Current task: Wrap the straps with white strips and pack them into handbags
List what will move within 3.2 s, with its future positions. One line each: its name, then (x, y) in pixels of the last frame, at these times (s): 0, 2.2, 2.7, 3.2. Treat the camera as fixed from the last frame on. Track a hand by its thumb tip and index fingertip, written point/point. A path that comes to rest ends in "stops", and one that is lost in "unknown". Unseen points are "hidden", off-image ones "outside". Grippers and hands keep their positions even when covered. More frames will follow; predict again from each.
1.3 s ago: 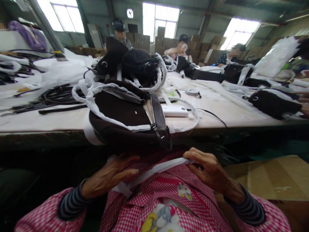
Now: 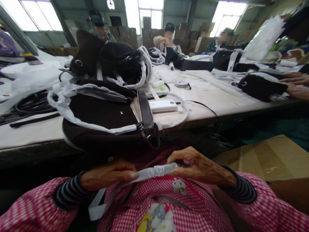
white sleeve strip: (154, 171) (154, 202) (147, 186) (149, 175)
thin black strap with metal clips: (131, 191) (135, 186) (134, 187) (116, 220)
right hand: (169, 174)/(167, 171) (168, 163)/(170, 164) (179, 148)/(180, 152) (187, 142)/(188, 143)

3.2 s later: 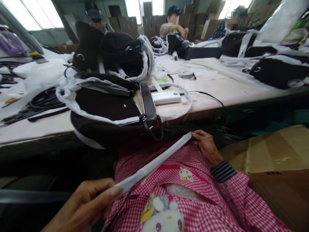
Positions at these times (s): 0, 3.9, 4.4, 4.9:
white sleeve strip: (154, 164) (164, 172) (165, 170) (157, 171)
left hand: (119, 187)/(108, 214) (168, 181)/(159, 167) (167, 176)/(160, 176) (152, 174)/(148, 177)

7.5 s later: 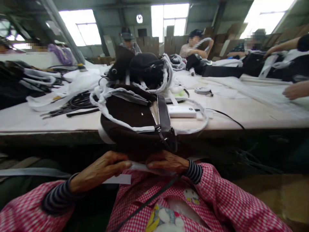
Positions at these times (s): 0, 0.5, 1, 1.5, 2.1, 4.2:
white sleeve strip: (139, 167) (138, 167) (159, 174) (162, 181) (153, 179) (157, 172)
thin black strap with metal clips: (150, 201) (168, 189) (165, 196) (157, 204) (147, 215) (142, 200)
left hand: (131, 163)/(122, 175) (122, 169)/(117, 176) (151, 177)/(147, 180) (158, 186)/(155, 183) (149, 185)/(141, 188) (126, 176)/(118, 190)
right hand: (149, 167)/(147, 170) (157, 162)/(160, 163) (166, 173)/(165, 166) unknown

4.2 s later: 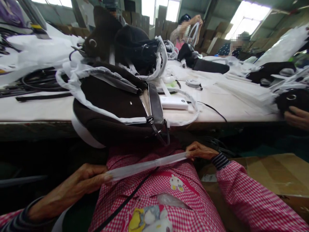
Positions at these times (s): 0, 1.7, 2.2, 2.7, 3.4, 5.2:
white sleeve strip: (147, 166) (149, 170) (157, 166) (151, 169) (154, 169) (147, 160)
thin black strap with metal clips: (131, 195) (145, 195) (151, 194) (147, 198) (137, 204) (126, 195)
left hand: (113, 173)/(103, 189) (141, 176)/(140, 174) (152, 170)/(150, 170) (137, 179)/(133, 171) (144, 177)/(139, 179) (107, 163)/(107, 170)

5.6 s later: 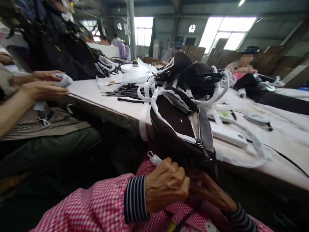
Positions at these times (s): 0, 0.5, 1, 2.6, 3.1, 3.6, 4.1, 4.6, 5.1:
white sleeve strip: (157, 161) (156, 164) (182, 176) (182, 184) (171, 165) (230, 192) (237, 189) (241, 204) (224, 197)
thin black strap with metal clips: (189, 215) (181, 209) (181, 215) (180, 203) (181, 196) (223, 205) (232, 215) (225, 215) (212, 207)
left hand: (182, 180)/(180, 185) (184, 182)/(181, 181) (172, 165)/(169, 169) unknown
right hand: (189, 187)/(184, 174) (183, 182)/(180, 185) (198, 189)/(200, 191) (209, 193)/(210, 196) (244, 194)/(234, 187) (243, 176)/(242, 178) (300, 220)/(304, 209) (258, 207)/(261, 214) (253, 201)/(255, 208)

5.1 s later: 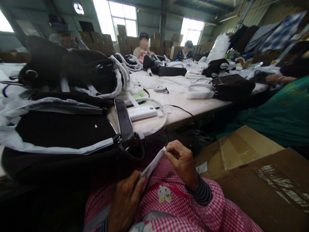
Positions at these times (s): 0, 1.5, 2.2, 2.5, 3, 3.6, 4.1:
white sleeve strip: (153, 165) (151, 170) (152, 164) (152, 169) (154, 169) (154, 169) (154, 172)
thin black strap with metal clips: (147, 184) (144, 188) (149, 178) (148, 180) (151, 179) (153, 177) (153, 179)
left hand: (142, 178)/(149, 182) (140, 182)/(145, 184) (144, 173)/(148, 173) (140, 177)/(145, 172) (141, 178)/(148, 177) (154, 172)/(151, 189) (153, 175)/(151, 191)
right hand: (165, 151)/(167, 156) (162, 155)/(167, 152) (158, 161)/(157, 156) (159, 165)/(161, 167) (158, 168)/(161, 170) (159, 164)/(162, 170) (157, 166)/(162, 164)

